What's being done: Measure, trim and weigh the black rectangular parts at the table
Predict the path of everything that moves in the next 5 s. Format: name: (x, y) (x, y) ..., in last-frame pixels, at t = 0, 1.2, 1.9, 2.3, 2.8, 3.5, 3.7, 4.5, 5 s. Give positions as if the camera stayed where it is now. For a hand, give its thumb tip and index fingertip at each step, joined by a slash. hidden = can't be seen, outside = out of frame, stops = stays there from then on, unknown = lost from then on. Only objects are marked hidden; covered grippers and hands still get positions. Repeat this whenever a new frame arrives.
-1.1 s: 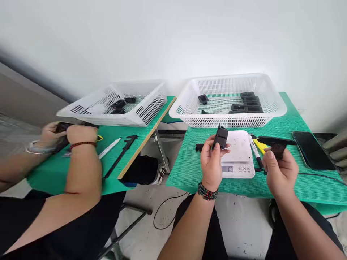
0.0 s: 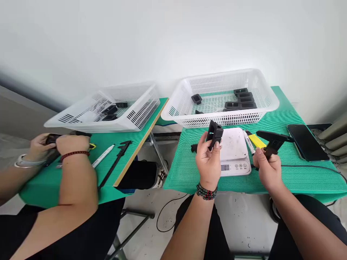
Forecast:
black rectangular plastic part: (215, 134) (235, 140) (242, 145) (242, 148) (239, 146) (239, 146) (238, 145) (232, 156) (224, 154)
black caliper: (272, 148) (247, 177) (247, 184) (244, 183) (239, 184) (242, 181) (242, 180) (238, 187) (231, 191)
left hand: (219, 143)/(219, 141) (236, 151)/(220, 132) (242, 156)/(232, 141) (239, 159)/(232, 143) (238, 159)/(227, 142) (238, 159)/(227, 141) (237, 157)/(227, 140) (229, 161)/(225, 144) (215, 149)/(232, 146)
right hand: (255, 149)/(263, 165) (244, 161)/(239, 171) (241, 167)/(234, 174) (237, 165)/(236, 185) (235, 170)/(231, 180) (236, 165)/(237, 185) (236, 165)/(237, 185) (234, 173)/(236, 191) (225, 177)/(223, 192)

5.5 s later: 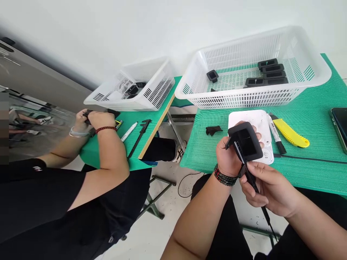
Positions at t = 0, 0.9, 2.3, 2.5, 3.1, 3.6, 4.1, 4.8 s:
black rectangular plastic part: (246, 142) (243, 146) (240, 147) (239, 147) (238, 148) (222, 137) (234, 147) (244, 152)
black caliper: (252, 182) (249, 187) (248, 185) (249, 185) (247, 183) (262, 161) (260, 158) (269, 158)
left hand: (234, 125)/(249, 126) (221, 123)/(242, 132) (237, 125)/(238, 135) (236, 127)/(237, 136) (236, 128)/(239, 131) (219, 119)/(222, 120) (233, 123)/(236, 127) (248, 128)/(250, 138)
right hand: (246, 165)/(244, 180) (243, 167)/(242, 187) (242, 170)/(242, 184) (241, 170)/(241, 184) (243, 167)/(241, 185) (255, 159)/(254, 168) (260, 164)/(256, 168) (259, 160)/(263, 161)

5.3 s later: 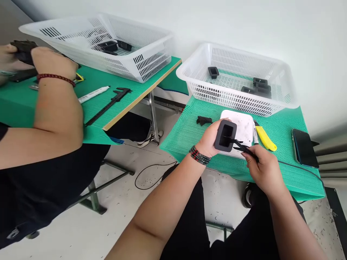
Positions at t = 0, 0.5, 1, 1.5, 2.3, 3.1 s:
black caliper: (249, 152) (247, 153) (245, 151) (252, 147) (243, 150) (240, 150)
left hand: (231, 119)/(228, 125) (235, 124)/(232, 129) (236, 125)/(234, 130) (231, 123)/(229, 127) (211, 116)/(215, 124) (216, 112)/(218, 123)
right hand: (244, 153)/(245, 157) (243, 154)/(240, 153) (246, 154)/(239, 152) (250, 150)/(247, 148) (238, 153)/(238, 158) (236, 153)/(234, 157)

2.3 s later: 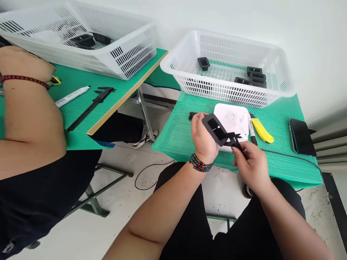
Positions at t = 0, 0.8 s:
left hand: (201, 112)/(207, 120) (206, 106)/(210, 119)

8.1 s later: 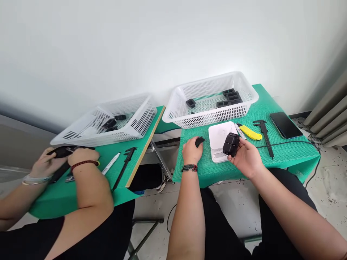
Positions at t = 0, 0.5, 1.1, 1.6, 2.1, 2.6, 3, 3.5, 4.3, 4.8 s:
black rectangular plastic part: (231, 144) (237, 143) (235, 143) (234, 142) (232, 142) (229, 148) (226, 149) (222, 157) (217, 162) (213, 158)
small black sandpaper scrap: (200, 141) (220, 145) (224, 148) (226, 154) (228, 155) (224, 151) (218, 151) (212, 156) (208, 150) (207, 149)
left hand: (202, 142)/(198, 138) (217, 140)/(218, 148) (228, 148)/(222, 145) (221, 151)/(219, 151) (227, 151)/(226, 147) (231, 147)/(225, 141) (226, 146)/(223, 146) (216, 148)/(223, 153) (215, 142)/(216, 157) (213, 139)/(211, 154)
right hand: (238, 138)/(234, 138) (243, 138)/(240, 138) (239, 143)/(238, 141) (243, 136)/(233, 137) (242, 137)/(233, 139) (240, 143)/(223, 143) (229, 156)/(221, 159) (211, 174)/(215, 166) (202, 190)/(216, 172) (221, 174)/(216, 170)

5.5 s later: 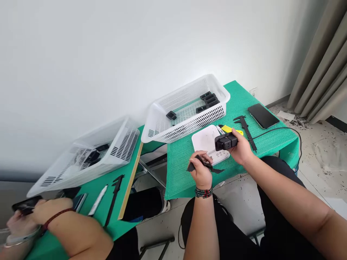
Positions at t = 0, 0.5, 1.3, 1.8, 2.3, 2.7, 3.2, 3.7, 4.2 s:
black rectangular plastic part: (226, 142) (217, 146) (224, 154) (221, 172) (216, 151) (226, 147) (226, 153) (215, 183) (227, 150)
small black sandpaper scrap: (203, 163) (207, 157) (213, 162) (207, 161) (200, 162) (215, 161) (215, 158) (196, 155) (207, 163)
left hand: (192, 158)/(207, 154) (205, 150)/(212, 156) (214, 153)/(216, 164) (213, 151)/(217, 162) (196, 152)/(210, 153) (215, 151)/(219, 161) (216, 149)/(218, 163) (195, 145)/(205, 157) (205, 151)/(211, 161)
right hand: (230, 128)/(228, 131) (225, 135)/(216, 135) (225, 138)/(223, 148) (211, 149)/(215, 165) (221, 139)/(215, 140) (228, 136)/(224, 138) (225, 140)/(227, 145) (204, 164)/(211, 174) (226, 135)/(228, 138)

